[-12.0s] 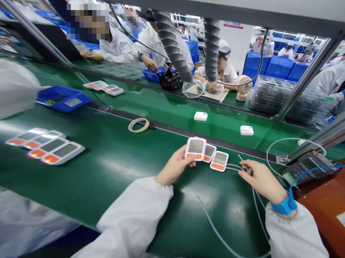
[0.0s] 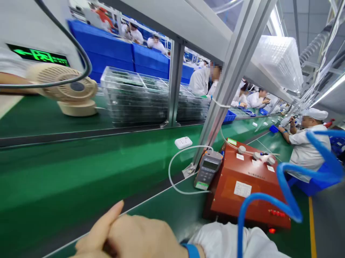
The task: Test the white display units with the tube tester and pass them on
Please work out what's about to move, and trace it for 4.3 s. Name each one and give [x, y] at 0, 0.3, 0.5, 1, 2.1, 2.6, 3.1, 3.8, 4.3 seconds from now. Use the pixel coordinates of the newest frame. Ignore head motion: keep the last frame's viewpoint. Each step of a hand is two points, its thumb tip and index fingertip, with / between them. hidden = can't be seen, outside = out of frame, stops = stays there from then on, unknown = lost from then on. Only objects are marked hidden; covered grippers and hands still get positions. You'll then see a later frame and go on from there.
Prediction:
translucent air tube: hidden hidden hidden outside [202, 257] outside outside outside outside

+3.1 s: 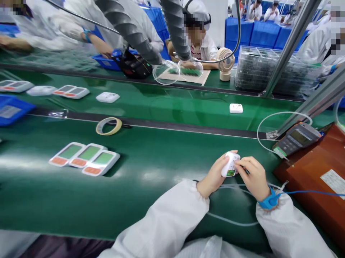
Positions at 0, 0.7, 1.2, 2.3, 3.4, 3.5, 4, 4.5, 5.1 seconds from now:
white display unit with orange buttons: [231, 164] [231, 167] [232, 168] [227, 164] [229, 157] [232, 159] stops
translucent air tube: [240, 167] [239, 172] [239, 172] [240, 157] hidden hidden [256, 163] stops
left hand: [230, 156]/[236, 152] [232, 160]/[237, 155] [233, 161]/[238, 155] [229, 160]/[225, 147] [237, 164]/[229, 146] [238, 166]/[230, 147] [236, 167]/[232, 148] stops
right hand: [237, 166]/[233, 166] [237, 169]/[236, 170] [237, 170]/[236, 172] [237, 169]/[236, 159] [233, 165]/[238, 148] [237, 166]/[239, 150] [241, 166]/[240, 151] stops

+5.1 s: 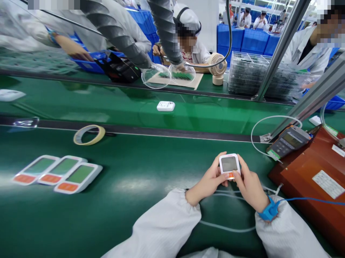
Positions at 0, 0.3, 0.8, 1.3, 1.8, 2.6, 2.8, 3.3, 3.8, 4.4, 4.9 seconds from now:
white display unit with orange buttons: [230, 166] [229, 166] [230, 168] [217, 139] [220, 141] stops
white display unit with orange buttons: [78, 178] [78, 178] [78, 178] [78, 178] [78, 178] [158, 162] [203, 167] [221, 178] stops
translucent air tube: [227, 194] [227, 194] [227, 194] [227, 194] [227, 194] [233, 166] [226, 177] [228, 180] [231, 218] [229, 219] [231, 182]
left hand: [233, 174]/[227, 153] [232, 175]/[227, 153] [234, 180]/[226, 152] [226, 146]/[213, 133] [172, 150]/[163, 141] [165, 161]/[161, 155] [192, 152]/[213, 154] [218, 166]/[230, 160] [219, 166]/[231, 161] [221, 167]/[230, 161] [223, 168]/[231, 161]
right hand: [236, 171]/[236, 156] [237, 171]/[236, 156] [235, 173]/[232, 160] [223, 192]/[219, 187] [224, 192]/[216, 187] [235, 186]/[228, 173] [242, 182]/[230, 169] [233, 183]/[228, 178] [214, 238]/[225, 203] [223, 244]/[227, 215] [236, 181]/[235, 186]

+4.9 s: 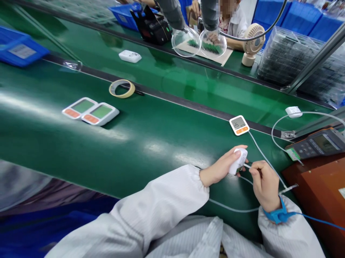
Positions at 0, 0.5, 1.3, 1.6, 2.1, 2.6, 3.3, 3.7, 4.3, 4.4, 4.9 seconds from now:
white display unit with orange buttons: [238, 161] [236, 162] [237, 164] [238, 165] [237, 164] [237, 166] [244, 157] stops
translucent air tube: [247, 166] [245, 167] [245, 169] [246, 169] [248, 170] [247, 171] [242, 181] stops
left hand: [241, 151]/[247, 147] [242, 152]/[248, 148] [242, 155]/[249, 151] [242, 156]/[249, 151] [241, 156]/[249, 151] [239, 158]/[246, 153] [246, 161]/[248, 150] [247, 169]/[246, 143] stops
right hand: [252, 166]/[249, 171] [245, 167]/[242, 164] [243, 167]/[243, 170] [244, 169]/[242, 170] [245, 169]/[244, 170] [243, 168]/[242, 174] [248, 163]/[254, 146] stops

